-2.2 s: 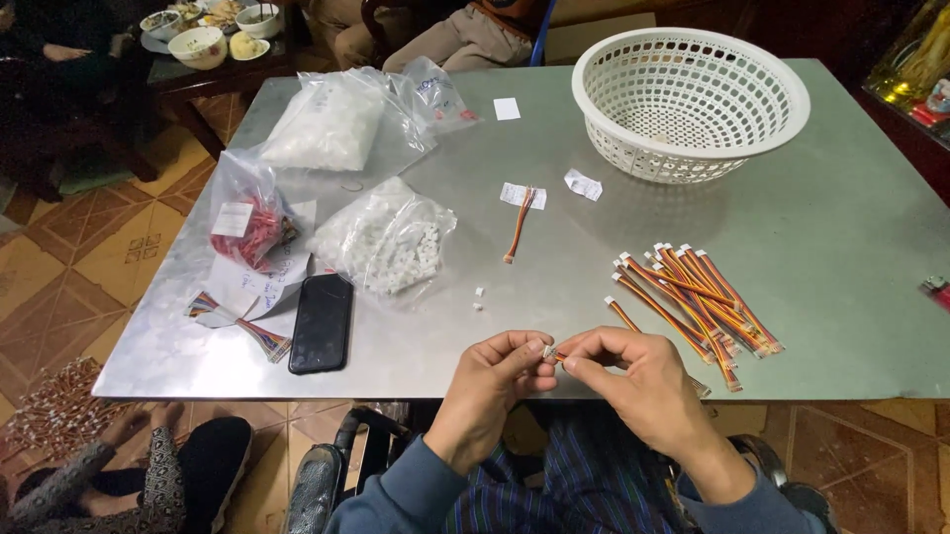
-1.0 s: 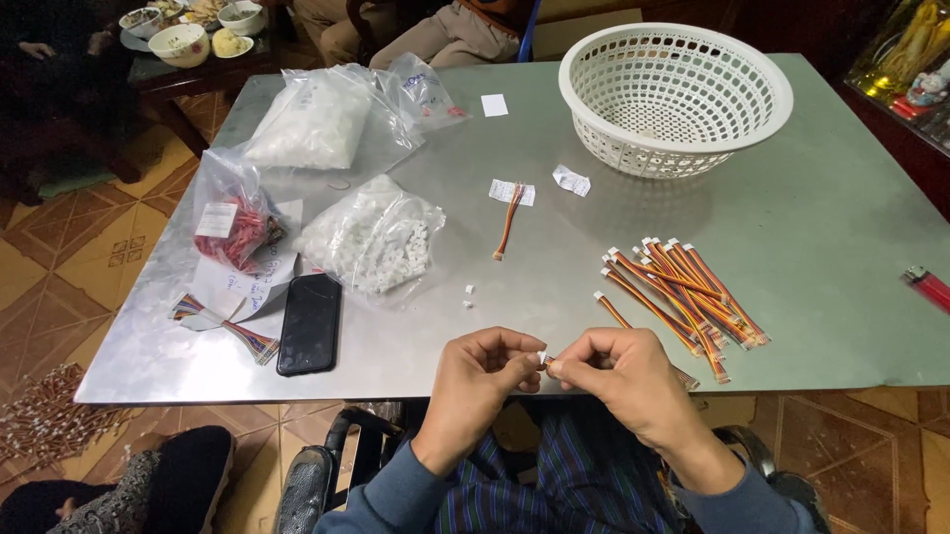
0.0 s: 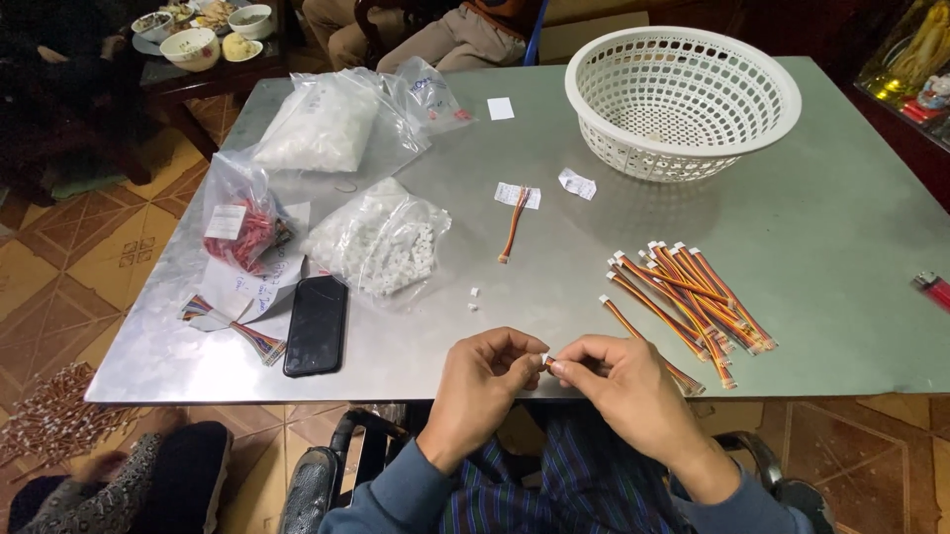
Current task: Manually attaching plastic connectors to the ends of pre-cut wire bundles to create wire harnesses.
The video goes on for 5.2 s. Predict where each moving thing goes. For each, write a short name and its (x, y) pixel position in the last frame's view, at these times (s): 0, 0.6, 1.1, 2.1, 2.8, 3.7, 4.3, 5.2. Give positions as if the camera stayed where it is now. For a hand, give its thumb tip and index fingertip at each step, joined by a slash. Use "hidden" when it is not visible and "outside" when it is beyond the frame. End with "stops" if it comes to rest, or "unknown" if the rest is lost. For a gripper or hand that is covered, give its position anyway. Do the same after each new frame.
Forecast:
red, yellow and black wire harness: (552, 363) (544, 365) (544, 361) (544, 362) (632, 327) hidden hidden hidden
red, yellow and black wire harness: (514, 224) (514, 224) (514, 224) (514, 224) (520, 218) (561, 285) (570, 345) (548, 459)
left hand: (542, 356)/(548, 356) (540, 352)/(541, 368) (533, 345)/(531, 371) (528, 337)/(528, 362) (516, 273)/(523, 249) (553, 342)/(546, 322) (557, 409)/(544, 366) (543, 379)/(536, 392)
right hand: (552, 365)/(550, 380) (542, 365)/(534, 374) (547, 358)/(543, 374) (544, 371)/(549, 381) (616, 331)/(622, 337) (566, 343)/(564, 330) (552, 357)/(559, 364) (531, 398)/(541, 414)

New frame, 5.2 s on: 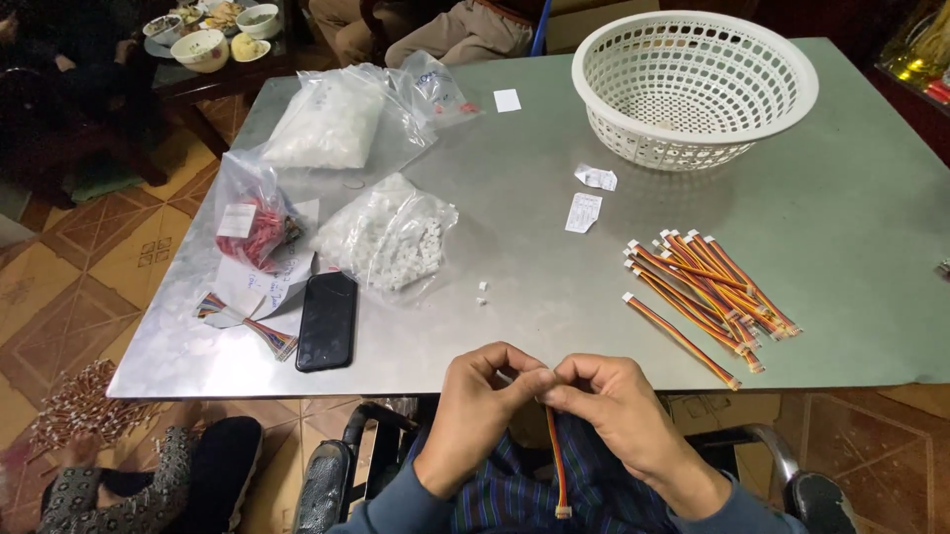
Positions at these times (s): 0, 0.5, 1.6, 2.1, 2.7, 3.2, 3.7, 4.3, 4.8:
red, yellow and black wire harness: (557, 449) (580, 420) (581, 348) (567, 356) (571, 360) (571, 366) (568, 365) (562, 357) (559, 360)
small white plastic connector: (481, 301) (481, 301) hidden (555, 349) (559, 354) (561, 362) (558, 358) (556, 355) (554, 352)
left hand: (551, 370)/(544, 383) (541, 348)/(539, 365) (532, 328)/(534, 325) (551, 343)/(558, 341) (558, 350)/(563, 349) (557, 361)/(563, 357) (552, 356)/(557, 355) (553, 347)/(557, 358) (549, 344)/(551, 365)
right hand: (540, 389)/(550, 405) (543, 373)/(537, 377) (575, 350)/(578, 367) (573, 357)/(573, 374) (576, 361)/(580, 380) (572, 367)/(577, 383) (569, 361)/(566, 377) (560, 362)/(559, 378) (563, 358)/(565, 372)

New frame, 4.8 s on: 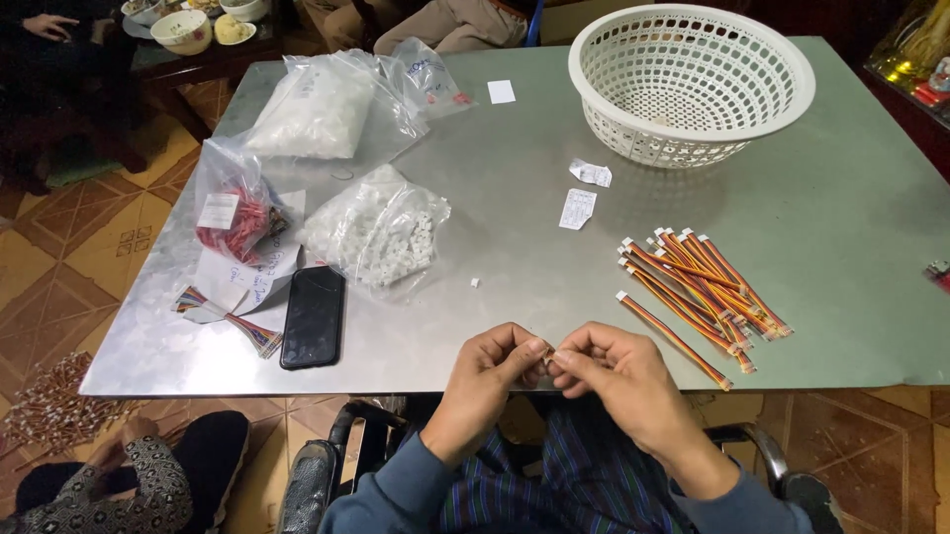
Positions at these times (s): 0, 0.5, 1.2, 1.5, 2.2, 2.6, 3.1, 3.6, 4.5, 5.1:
red, yellow and black wire harness: (552, 359) (552, 356) (580, 396) (590, 394) (576, 395) (580, 391) (585, 400) (575, 391) hidden hidden
bunch of finished wire harnesses: (702, 288) (702, 288) (702, 288) (702, 288) (702, 288) (702, 288) (702, 288) (702, 288) (685, 285) (667, 280)
left hand: (542, 341)/(543, 363) (540, 336)/(539, 358) (540, 330)/(538, 350) (542, 331)/(545, 351) (539, 326)/(535, 351) (531, 320)/(549, 339) (535, 324)/(549, 344) (538, 326)/(539, 345) (534, 344)/(525, 320) (509, 299)/(464, 249)
right hand: (556, 356)/(557, 370) (553, 359)/(558, 379) (546, 354)/(553, 370) (552, 353)/(556, 369) (547, 353)/(549, 365) (549, 350)/(555, 364) (549, 352)/(559, 370) (551, 350)/(555, 362) (652, 321)/(700, 246) (641, 290)/(670, 267)

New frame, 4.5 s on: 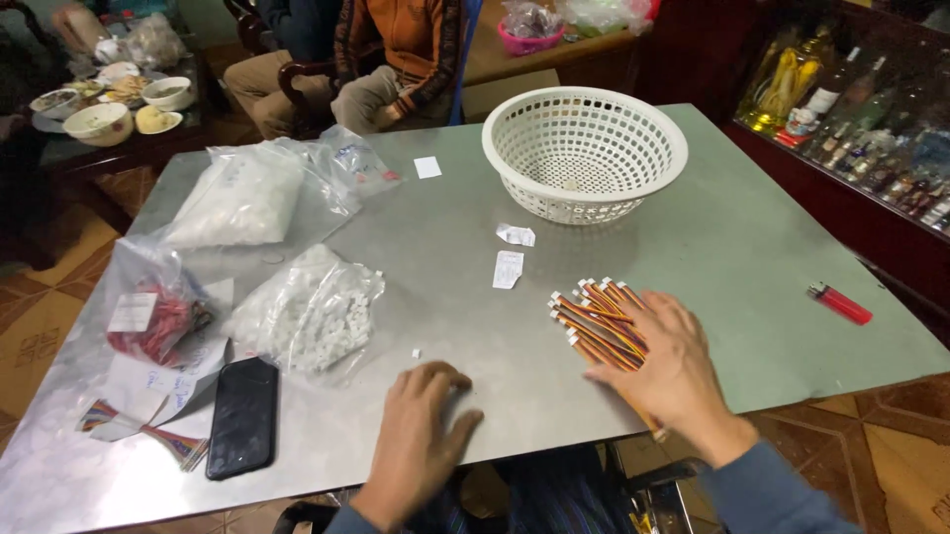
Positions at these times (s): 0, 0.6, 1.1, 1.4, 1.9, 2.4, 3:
bunch of finished wire harnesses: (615, 332) (597, 331) (587, 339) (587, 351) (516, 340) (478, 332) (451, 317)
left hand: (480, 414)/(469, 390) (452, 371)/(403, 325) (397, 367)/(405, 352) (381, 330)/(388, 327) (549, 376)/(494, 336) (466, 350)/(472, 341) (448, 335)/(438, 324)
right hand: (589, 373)/(619, 297) (574, 345)/(598, 319) (573, 356)/(592, 323) (605, 329)/(623, 310) (555, 376)/(537, 365) (598, 398)/(587, 394) (604, 402)/(592, 399)

